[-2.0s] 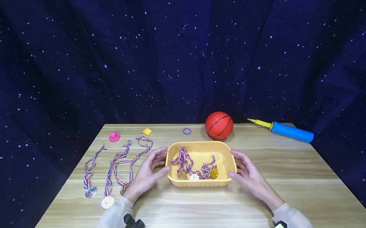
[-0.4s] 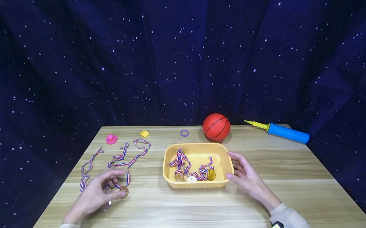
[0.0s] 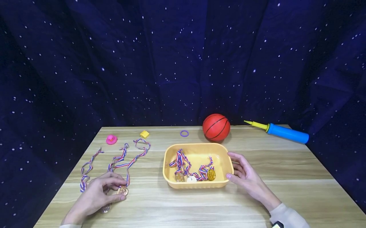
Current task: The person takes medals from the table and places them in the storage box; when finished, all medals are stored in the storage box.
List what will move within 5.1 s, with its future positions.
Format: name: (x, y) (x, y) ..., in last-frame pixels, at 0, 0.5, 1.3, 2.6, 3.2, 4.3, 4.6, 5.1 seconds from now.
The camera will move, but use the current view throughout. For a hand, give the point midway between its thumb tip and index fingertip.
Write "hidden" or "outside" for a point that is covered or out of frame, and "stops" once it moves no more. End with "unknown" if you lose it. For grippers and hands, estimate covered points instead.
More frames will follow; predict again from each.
bronze medal with striped ribbon: (122, 191) (123, 191) (125, 190) (124, 170) (136, 153) (143, 109) (153, 93) (179, 95)
left hand: (125, 188) (125, 190) (127, 187) (126, 170) (138, 154) (146, 110) (156, 95) (181, 98)

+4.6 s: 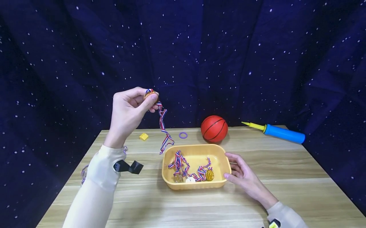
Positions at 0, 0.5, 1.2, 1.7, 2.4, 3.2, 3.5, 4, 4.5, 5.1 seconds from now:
bronze medal with striped ribbon: (151, 95) (176, 97) (194, 142) (196, 157) (199, 165) (199, 172) stops
left hand: (154, 98) (178, 100) (195, 143) (195, 155) (199, 165) (198, 158) (194, 152) (166, 149) (137, 158) (120, 176)

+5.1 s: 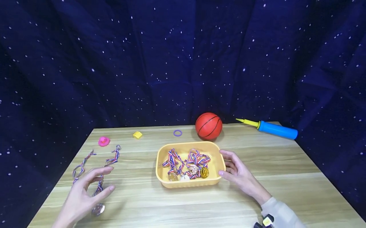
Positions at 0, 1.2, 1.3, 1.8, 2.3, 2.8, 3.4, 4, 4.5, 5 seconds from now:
shiny silver medal with striped ribbon: (98, 209) (108, 203) (109, 203) (108, 203) (112, 198) (114, 194) (113, 182) (121, 164) (125, 145) (131, 122)
left hand: (113, 176) (112, 194) (112, 196) (112, 201) (117, 195) (118, 192) (116, 180) (123, 162) (128, 144) (135, 123)

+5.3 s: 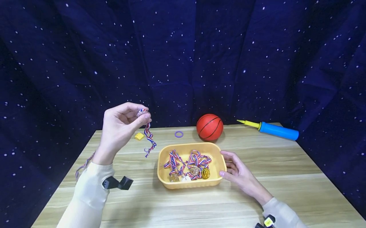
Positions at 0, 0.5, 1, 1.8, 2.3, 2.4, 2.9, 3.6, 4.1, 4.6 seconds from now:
shiny silver medal with striped ribbon: (144, 114) (169, 114) (190, 120) (189, 148) (191, 161) (191, 161) (187, 164) (190, 166) stops
left hand: (146, 115) (171, 114) (190, 121) (188, 147) (189, 157) (189, 158) (188, 162) (186, 154) (164, 147) (132, 150)

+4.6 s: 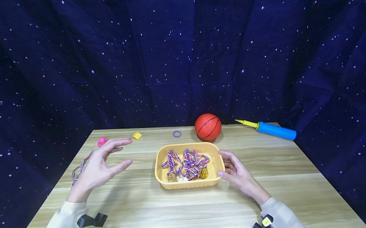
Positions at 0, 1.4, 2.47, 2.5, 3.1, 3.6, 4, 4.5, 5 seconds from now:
silver medal with striped ribbon: (79, 200) (79, 200) (85, 198) (85, 198) (84, 196) (86, 190) (90, 184) (100, 169) (110, 150)
left hand: (130, 151) (86, 185) (87, 195) (87, 195) (88, 194) (89, 190) (94, 184) (104, 169) (114, 151)

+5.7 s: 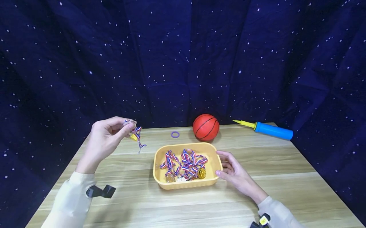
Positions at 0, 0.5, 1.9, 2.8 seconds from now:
silver medal with striped ribbon: (130, 124) (159, 113) (200, 147) (199, 169)
left hand: (132, 126) (160, 116) (201, 149) (197, 164)

